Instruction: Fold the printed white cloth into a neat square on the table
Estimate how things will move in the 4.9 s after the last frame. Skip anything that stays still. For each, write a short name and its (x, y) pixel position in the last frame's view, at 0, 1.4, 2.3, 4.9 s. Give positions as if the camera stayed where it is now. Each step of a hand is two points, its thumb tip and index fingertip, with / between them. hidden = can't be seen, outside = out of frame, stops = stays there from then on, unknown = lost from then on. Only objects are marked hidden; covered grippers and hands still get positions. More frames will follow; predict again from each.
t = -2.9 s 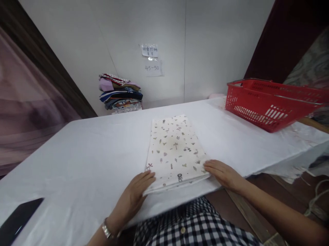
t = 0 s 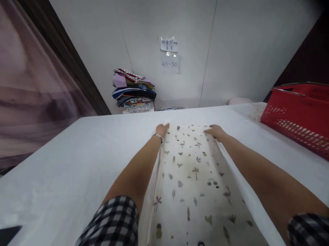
printed white cloth: (194, 176) (189, 171) (189, 173) (168, 171)
left hand: (169, 123)/(166, 127) (165, 214)/(155, 193) (149, 235)/(166, 221) (145, 156)/(137, 153)
right hand: (203, 130)/(208, 127) (234, 190)/(232, 174) (255, 212)/(234, 192) (195, 168)/(195, 161)

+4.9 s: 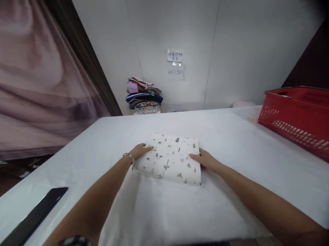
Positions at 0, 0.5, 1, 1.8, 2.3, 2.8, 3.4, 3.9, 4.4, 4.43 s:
printed white cloth: (170, 159) (170, 156) (170, 156) (176, 158) (171, 159) (161, 161) stops
left hand: (152, 146)/(146, 144) (166, 161)/(166, 154) (166, 161)/(166, 152) (148, 160)/(145, 155) (143, 151)/(142, 155) (134, 159)/(130, 161) (157, 164)/(153, 154) (156, 164)/(153, 154) (189, 166)/(180, 164) (188, 166)/(179, 165)
right hand: (191, 155)/(193, 151) (179, 156)/(184, 144) (179, 150)/(184, 141) (190, 139)/(194, 134) (198, 153)/(202, 149) (188, 174)/(190, 176) (187, 180)/(192, 185) (185, 149)/(187, 150) (186, 149)/(184, 149) (186, 149)/(184, 148)

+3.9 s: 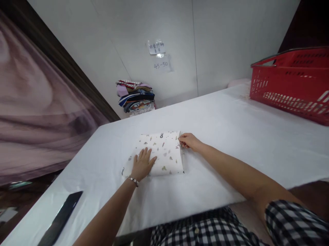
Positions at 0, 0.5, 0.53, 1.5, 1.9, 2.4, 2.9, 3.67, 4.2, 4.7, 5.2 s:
left hand: (154, 158)/(151, 150) (182, 154)/(174, 154) (181, 154)/(174, 155) (173, 153)/(169, 157) (174, 152)/(172, 157) (176, 152)/(173, 156) (175, 151)/(171, 156) (173, 147)/(173, 143) (178, 130)/(179, 130) (179, 132)/(181, 131) (180, 142)/(175, 146)
right hand: (178, 139)/(180, 140) (179, 139)/(178, 139) (179, 139)/(178, 139) (178, 150)/(181, 152) (173, 147)/(179, 153) (177, 151)/(181, 152) stops

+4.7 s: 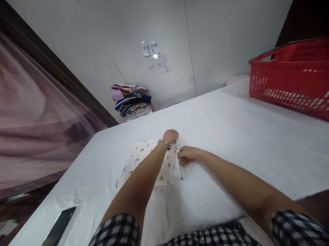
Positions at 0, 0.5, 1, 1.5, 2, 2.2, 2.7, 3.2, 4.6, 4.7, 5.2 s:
printed white cloth: (152, 162) (151, 162) (152, 162) (153, 161) (152, 163) (152, 163) (153, 163) (154, 165) (157, 164) stops
left hand: (177, 136)/(179, 135) (177, 149)/(172, 154) (171, 164)/(168, 172) (170, 172)/(169, 177) (173, 170)/(171, 178) (169, 169)/(168, 177) (147, 170)/(144, 165) (141, 167)/(137, 163) (137, 141)/(137, 141) (137, 141)/(137, 141) (137, 141)/(138, 137)
right hand: (177, 160)/(178, 161) (176, 158)/(179, 161) (175, 160)/(179, 162) (175, 159)/(181, 160) (176, 171)/(181, 171) (176, 173)/(181, 173) (175, 178)/(178, 179) (182, 181)/(184, 182) (177, 138)/(179, 139) stops

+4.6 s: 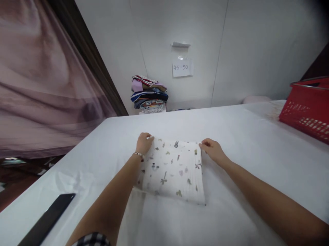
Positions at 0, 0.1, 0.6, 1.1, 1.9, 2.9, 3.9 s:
left hand: (152, 137)/(152, 138) (153, 137)/(152, 137) (153, 138)/(154, 134) (171, 138)/(170, 139) (173, 141)/(169, 142) (166, 140)/(160, 141) (156, 150)/(153, 143)
right hand: (200, 145)/(201, 147) (200, 146)/(201, 147) (200, 146)/(199, 146) (195, 143)/(194, 143) (192, 145)/(189, 141) (191, 144)/(190, 143) (194, 151)/(189, 147)

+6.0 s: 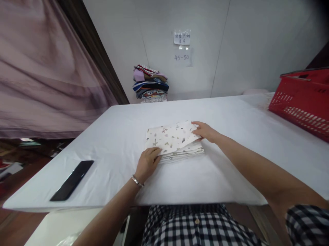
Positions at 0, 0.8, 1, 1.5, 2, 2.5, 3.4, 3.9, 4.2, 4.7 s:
left hand: (160, 156)/(162, 151) (162, 158)/(162, 151) (162, 152)/(162, 153) (165, 153)/(165, 151) (162, 152)/(165, 153) (172, 151)/(173, 150) (173, 149)/(174, 150) (173, 149)/(174, 151) (172, 149)/(172, 150) (171, 145)/(172, 148)
right hand: (192, 132)/(191, 124) (191, 152)/(187, 149) (188, 148)/(185, 149) (189, 143)/(190, 148) (188, 141)/(188, 144) (187, 144)/(187, 147) (187, 145)/(185, 146) (185, 151)/(182, 145) (189, 146)/(183, 142) (190, 143)/(185, 143)

